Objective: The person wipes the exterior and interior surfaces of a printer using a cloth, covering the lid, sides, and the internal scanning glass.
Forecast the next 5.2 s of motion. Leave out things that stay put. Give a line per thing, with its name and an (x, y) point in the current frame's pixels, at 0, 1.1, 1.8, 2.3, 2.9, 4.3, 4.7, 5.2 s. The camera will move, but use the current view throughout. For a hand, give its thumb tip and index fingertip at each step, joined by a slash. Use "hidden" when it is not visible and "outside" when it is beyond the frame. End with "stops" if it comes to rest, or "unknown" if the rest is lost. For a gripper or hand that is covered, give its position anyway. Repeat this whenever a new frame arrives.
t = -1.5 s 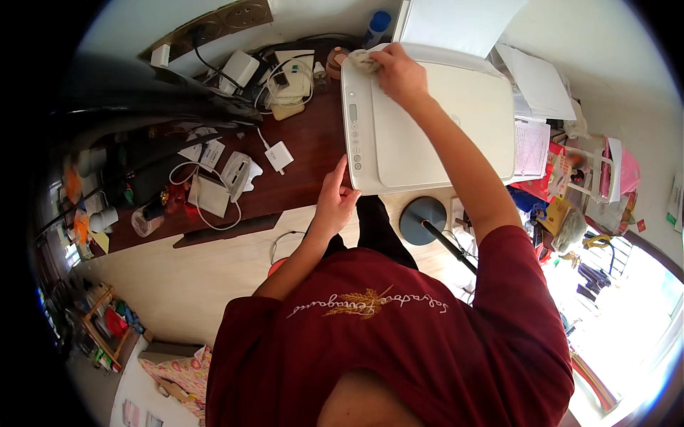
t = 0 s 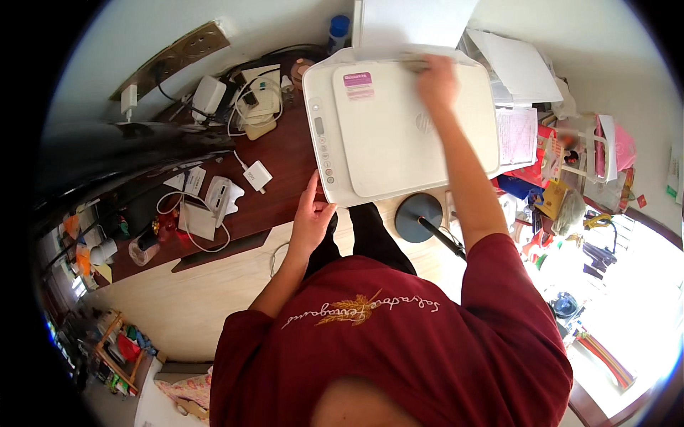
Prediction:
beige cleaning cloth: (415, 63) (303, 61) (314, 122) (303, 90) (364, 217) (412, 178) stops
left hand: (334, 205)/(316, 171) (336, 206)/(320, 173) (316, 204)/(320, 186) (316, 208)/(323, 192) (299, 177)/(303, 167) (321, 139)/(309, 123) (323, 138)/(309, 124) (323, 147)/(309, 125)
right hand: (425, 74)/(419, 60) (325, 77)/(313, 66) (335, 147)/(323, 135) (328, 98)/(319, 88) (385, 220)/(374, 207) (414, 181)/(417, 173) stops

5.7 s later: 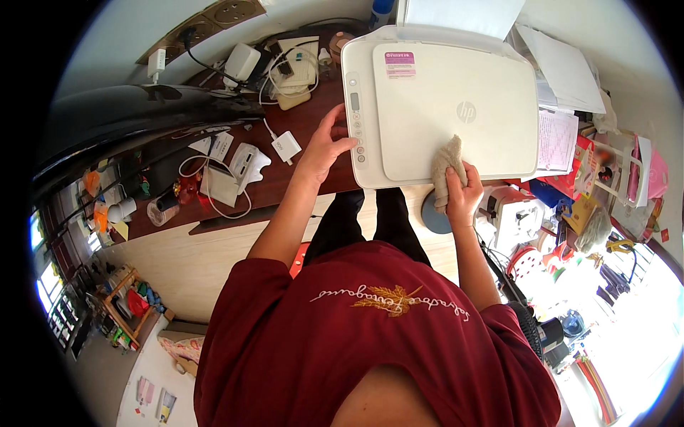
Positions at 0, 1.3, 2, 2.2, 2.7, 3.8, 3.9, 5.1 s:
beige cleaning cloth: (447, 167) (448, 167) (427, 158) (394, 105) (366, 124) (387, 145) (415, 136) (543, 169)
left hand: (357, 142)/(349, 108) (348, 124)/(348, 106) (329, 116)/(348, 115) (328, 129)/(348, 129) (320, 137)/(338, 140) (334, 130)/(337, 120) (334, 131)/(337, 121) (333, 130)/(339, 125)
right hand: (451, 170)/(454, 164) (452, 169)/(455, 164) (434, 158)/(438, 140) (401, 107)/(409, 86) (371, 141)/(375, 126) (407, 160)/(400, 142) (434, 156)/(430, 137) (520, 174)/(529, 167)

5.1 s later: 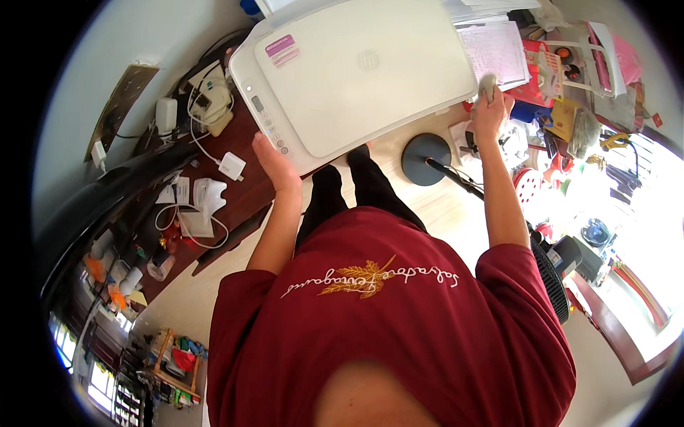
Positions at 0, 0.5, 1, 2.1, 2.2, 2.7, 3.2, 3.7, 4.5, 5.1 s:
beige cleaning cloth: (487, 85) (430, 77) (432, 19) (442, 4) (417, 21) outside (422, 0) (430, 10) (340, 30) (359, 82)
left hand: (258, 136)/(266, 129) (259, 140)/(269, 133) (264, 139)/(272, 131) (260, 142)/(265, 133) (257, 144)/(265, 135) (258, 145)/(252, 139) (366, 142)/(367, 103) (362, 141)/(365, 101) (359, 135)/(378, 120) (362, 139)/(361, 131)
right hand: (465, 99)/(472, 88) (416, 95)/(430, 77) (430, 32)/(429, 14) (442, 18)/(440, 3) (422, 39)/(418, 18) outside (431, 17)/(419, 3) (432, 29)/(423, 14) (374, 39)/(355, 28) (388, 91)/(374, 80)

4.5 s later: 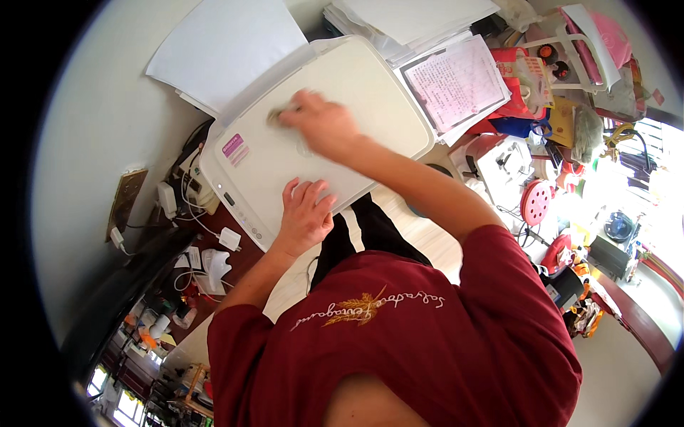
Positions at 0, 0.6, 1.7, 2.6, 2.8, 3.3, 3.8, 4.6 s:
beige cleaning cloth: (280, 116) (312, 160) (437, 76) (328, 60) (350, 42) (402, 93) (359, 49) (424, 137)
white printer scanner lid: (302, 147) (302, 147) (301, 147) (240, 58) (238, 66) (220, 78) (216, 103) (216, 103)
left hand: (322, 211)/(332, 198) (327, 213)/(320, 210) (310, 222)/(310, 218) (137, 74)/(135, 71) (135, 83)/(132, 80) (114, 130)/(115, 115) (151, 185)/(153, 168) (185, 216)/(189, 204)
right hand: (315, 115)/(293, 110) (343, 162)/(326, 154) (441, 80)/(439, 68) (345, 64)/(327, 59) (361, 57)/(345, 47) (411, 110)/(402, 95) (375, 57)/(365, 48) (430, 126)/(413, 127)

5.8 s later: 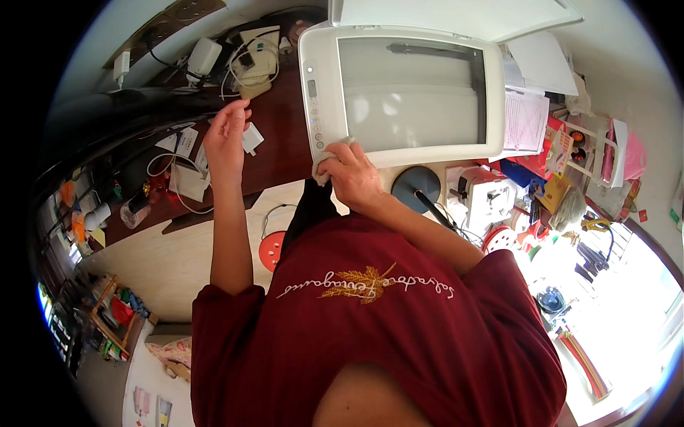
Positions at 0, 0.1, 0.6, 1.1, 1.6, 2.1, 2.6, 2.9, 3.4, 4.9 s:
beige cleaning cloth: (326, 162) (316, 148) (314, 41) (336, 183) (314, 38) (403, 31) (318, 31) (310, 33) (309, 25) (321, 79)
left hand: (238, 108)/(246, 101) (235, 112)/(244, 104) (241, 121)/(249, 114) (256, 118)/(262, 110) (271, 128)/(278, 123) (272, 126)/(281, 120) (248, 138)/(259, 134) (249, 135)/(259, 132) (241, 142)/(249, 136) (284, 149)/(290, 141)
right hand: (335, 169)/(326, 167) (333, 147)/(324, 139) (328, 57)/(328, 37) (344, 171)/(338, 157) (321, 51)/(322, 37) (401, 40)/(390, 28) (309, 50)/(327, 33) (306, 44)/(325, 33) (297, 39)/(309, 31) (330, 88)/(328, 72)

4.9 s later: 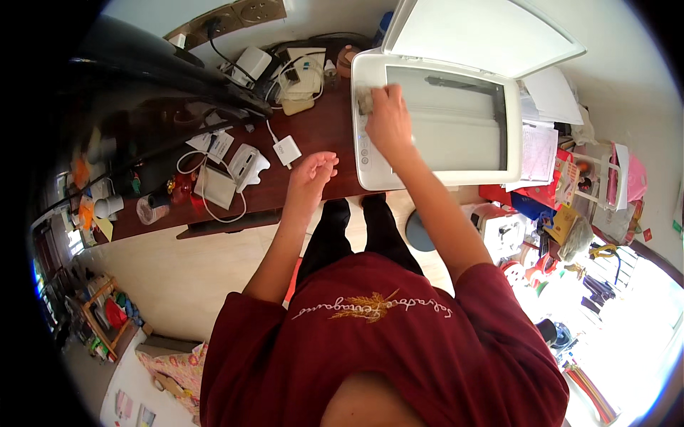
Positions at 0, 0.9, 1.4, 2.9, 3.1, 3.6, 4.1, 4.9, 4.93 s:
beige cleaning cloth: (367, 101) (364, 180) (427, 185) (516, 164) (517, 130) (514, 182) (510, 98) (511, 210) (512, 210)
white printer scanner lid: (481, 34) (481, 34) (481, 34) (490, 40) (495, 42) (487, 36) (485, 38) (446, 120) (445, 121)
left hand: (329, 161)/(334, 155) (334, 166)/(340, 164) (344, 165)/(347, 164) outside outside outside outside (394, 182)/(404, 180) (393, 182)/(402, 180)
right hand: (375, 110)/(374, 95) (375, 193)/(372, 178) (431, 197)/(425, 185) (514, 168)/(520, 160) (515, 139)/(521, 129) (510, 184)/(516, 179) (513, 110)/(513, 99) (507, 211)/(510, 205) (508, 211)/(511, 205)

